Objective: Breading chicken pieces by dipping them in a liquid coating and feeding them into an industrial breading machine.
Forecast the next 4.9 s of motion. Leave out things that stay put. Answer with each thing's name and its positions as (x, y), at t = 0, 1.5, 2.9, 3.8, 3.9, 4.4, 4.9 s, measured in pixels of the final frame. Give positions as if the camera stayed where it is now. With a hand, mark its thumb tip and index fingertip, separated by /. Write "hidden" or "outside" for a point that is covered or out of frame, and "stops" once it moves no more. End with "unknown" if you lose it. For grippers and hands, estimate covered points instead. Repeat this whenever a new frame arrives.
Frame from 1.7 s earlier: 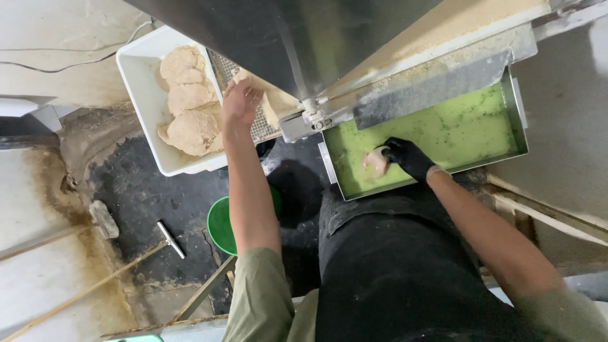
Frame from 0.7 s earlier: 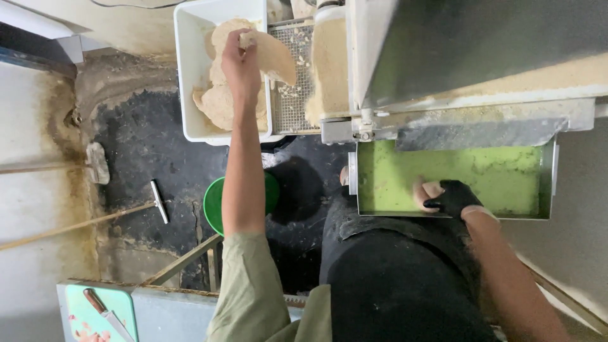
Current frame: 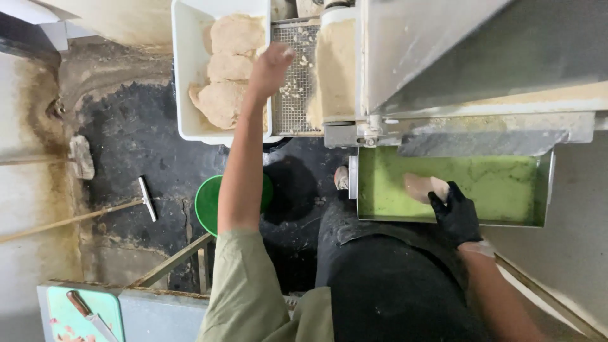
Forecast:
chicken fillet: (425, 188) (488, 185) (517, 192) (583, 65) stops
breaded chicken cutlet: hidden (281, 33) (438, 67) hidden hidden hidden hidden
chicken fillet: hidden hidden hidden hidden hidden (411, 176) (453, 182)
left hand: (293, 51)/(291, 50) (274, 43)/(283, 23) (487, 87)/(466, 52) (380, 207)/(372, 192) (380, 194)/(373, 171) (357, 178)/(343, 162) (335, 108)/(320, 92)
right hand: (431, 194)/(436, 180) (494, 183)/(494, 180) (514, 185)/(510, 172) (413, 171)/(409, 160) (411, 190)/(407, 165) (424, 176)/(420, 164) (457, 170)/(456, 174)

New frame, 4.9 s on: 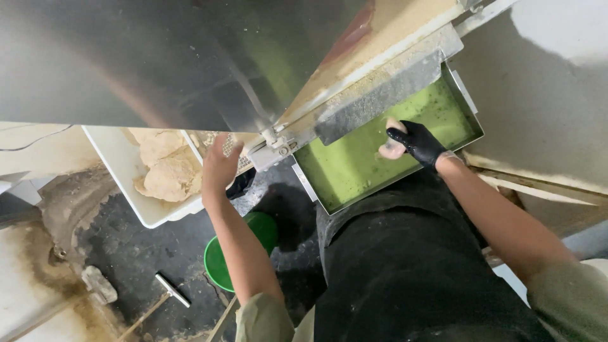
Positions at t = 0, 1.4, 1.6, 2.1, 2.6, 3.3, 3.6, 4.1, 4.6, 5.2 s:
chicken fillet: (351, 34) (351, 34) (351, 34) (351, 34) (351, 34) (351, 34) (351, 34) (206, 132) (178, 124) (251, 187)
breaded chicken cutlet: hidden (196, 108) (183, 98) (125, 140) (156, 148) (156, 148) (156, 148) (156, 148) hidden hidden
chicken fillet: (392, 141) (403, 156) (390, 159) (387, 151) (373, 160) (382, 9) (335, 49) stops
left hand: (242, 142)/(228, 135) (161, 108)/(168, 108) (144, 103)/(148, 94) (87, 141)/(92, 141) (147, 121)/(158, 118) (207, 103)/(215, 100) (212, 119)/(214, 121) (196, 127)/(194, 139) (154, 118)/(149, 108) (230, 185)/(227, 176)
right hand: (385, 130)/(389, 133) (397, 137)/(418, 154) (406, 132)/(404, 130) (420, 119)/(422, 125) (415, 112)/(396, 130) outside (313, 90)/(314, 73) (336, 62)/(350, 32) (390, 146)/(387, 133) (378, 161)/(378, 159)

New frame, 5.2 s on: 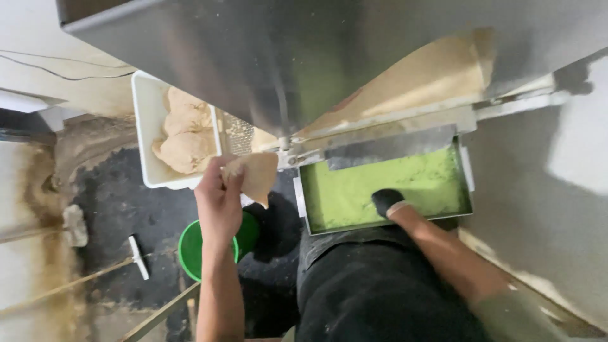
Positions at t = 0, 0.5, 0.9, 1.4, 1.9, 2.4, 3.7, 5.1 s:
chicken fillet: (254, 176) (408, 99) (397, 69) (388, 92) hidden hidden hidden hidden
chicken fillet: (346, 101) hidden hidden hidden hidden (257, 124) (228, 134) (408, 85)
chicken fillet: hidden (383, 212) (395, 199) (402, 188) (379, 180) (376, 178) (355, 96) (355, 96)
left hand: (238, 169)/(238, 161) (398, 84)/(403, 73) (412, 99)/(404, 74) (319, 176)/(320, 166) (254, 109)/(253, 116) (252, 112)/(248, 117) (196, 126)/(207, 123) (260, 168)/(256, 169)
right hand: (374, 205)/(375, 203) (385, 205)/(383, 195) (396, 195)/(395, 184) (391, 198)/(392, 172) (391, 180)/(389, 171) (392, 191)/(393, 171) (384, 187)/(382, 179) (402, 201)/(406, 181)

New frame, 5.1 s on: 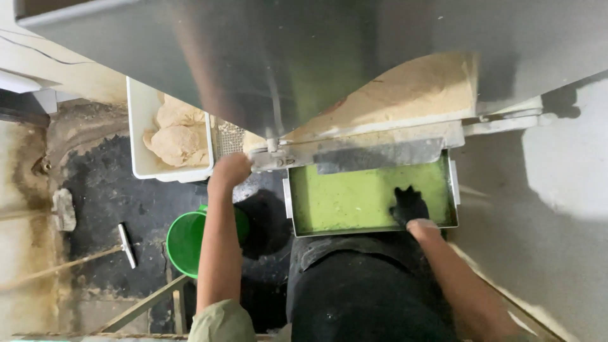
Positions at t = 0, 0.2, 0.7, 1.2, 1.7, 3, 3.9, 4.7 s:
chicken fillet: hidden hidden (235, 133) (223, 95) (198, 100) (174, 82) stops
chicken fillet: (334, 106) hidden hidden hidden hidden (221, 106) (263, 174) (368, 94)
chicken fillet: hidden hidden hidden hidden hidden (371, 196) (393, 183) (358, 202)
left hand: (248, 166)/(244, 167) (248, 125)/(242, 125) (241, 108)/(241, 104) (193, 89)/(199, 93) (163, 93)/(164, 82) (208, 97)/(206, 88) (251, 181)/(250, 167) (267, 184)/(262, 184)
right hand: (389, 209)/(395, 189) (399, 198)/(401, 199) (413, 202)/(412, 186) (418, 202)/(419, 192) (410, 213)/(423, 194) (394, 204)/(401, 193) (404, 173)/(411, 177) (368, 203)/(373, 195)

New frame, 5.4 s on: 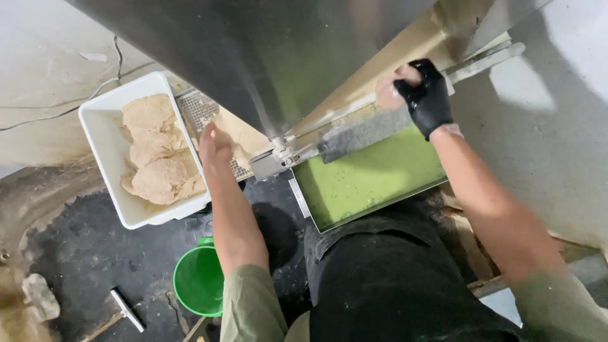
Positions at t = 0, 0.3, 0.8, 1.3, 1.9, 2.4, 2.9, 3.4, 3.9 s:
chicken fillet: (226, 135) (215, 128) (186, 123) (120, 133) (152, 145) stops
chicken fillet: (354, 75) (354, 75) (354, 75) (354, 75) (354, 75) (354, 75) (354, 75) (222, 131) (194, 109)
chicken fillet: (394, 87) (382, 58) (352, 84) (352, 84) (352, 84) (352, 84) (352, 84) hidden hidden
chicken fillet: hidden hidden hidden hidden hidden hidden (392, 163) (381, 183) (385, 179)
left hand: (212, 124)/(214, 126) (191, 124)/(189, 120) (160, 123)/(156, 116) (106, 138)/(96, 127) (234, 118)/(228, 119) (238, 116)/(232, 117) (221, 121)/(221, 117) (217, 134)/(212, 129) (187, 121)/(186, 106)
right hand: (396, 79)/(397, 75) (404, 51)/(420, 35) (423, 149)/(414, 132) (402, 165)/(399, 161) (373, 190)/(369, 177) (382, 183)/(382, 181) (401, 176)/(396, 163) (379, 178)/(378, 175) (388, 166)/(382, 170)

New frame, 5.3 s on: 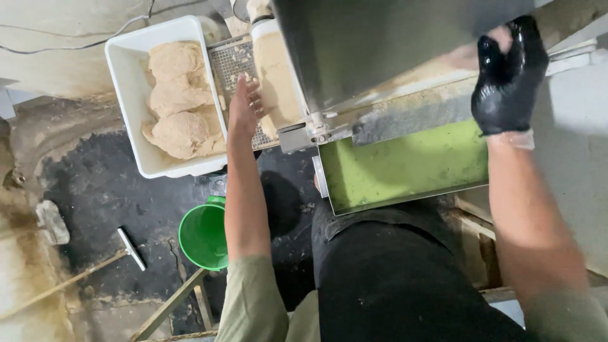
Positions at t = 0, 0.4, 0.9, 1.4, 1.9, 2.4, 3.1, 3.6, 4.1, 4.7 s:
chicken fillet: hidden (258, 107) (205, 89) (223, 130) (384, 136) (404, 38) (404, 38) hidden hidden hidden
chicken fillet: (480, 49) (470, 51) (459, 53) (459, 53) (459, 53) (459, 53) (459, 53) (459, 53) (276, 106) (308, 125)
chicken fillet: hidden hidden hidden hidden hidden (408, 161) (444, 156) (440, 155) (424, 159) (378, 193)
left hand: (240, 77)/(261, 84) (256, 100)/(252, 99) (207, 84)/(211, 73) (243, 139)/(237, 135) (413, 134)/(407, 122) (454, 153)/(454, 114) (276, 106)/(257, 98) (268, 79)/(263, 84) (248, 83)/(243, 84) (220, 69)/(215, 69)
right hand: (485, 28)/(484, 45) (360, 113)/(361, 92) (409, 160)/(410, 148) (388, 158)/(385, 145) (403, 144)/(405, 142) (410, 160)/(415, 156) (451, 152)/(463, 140) (458, 146)/(464, 136) (436, 146)/(436, 138) (392, 162)/(391, 169)

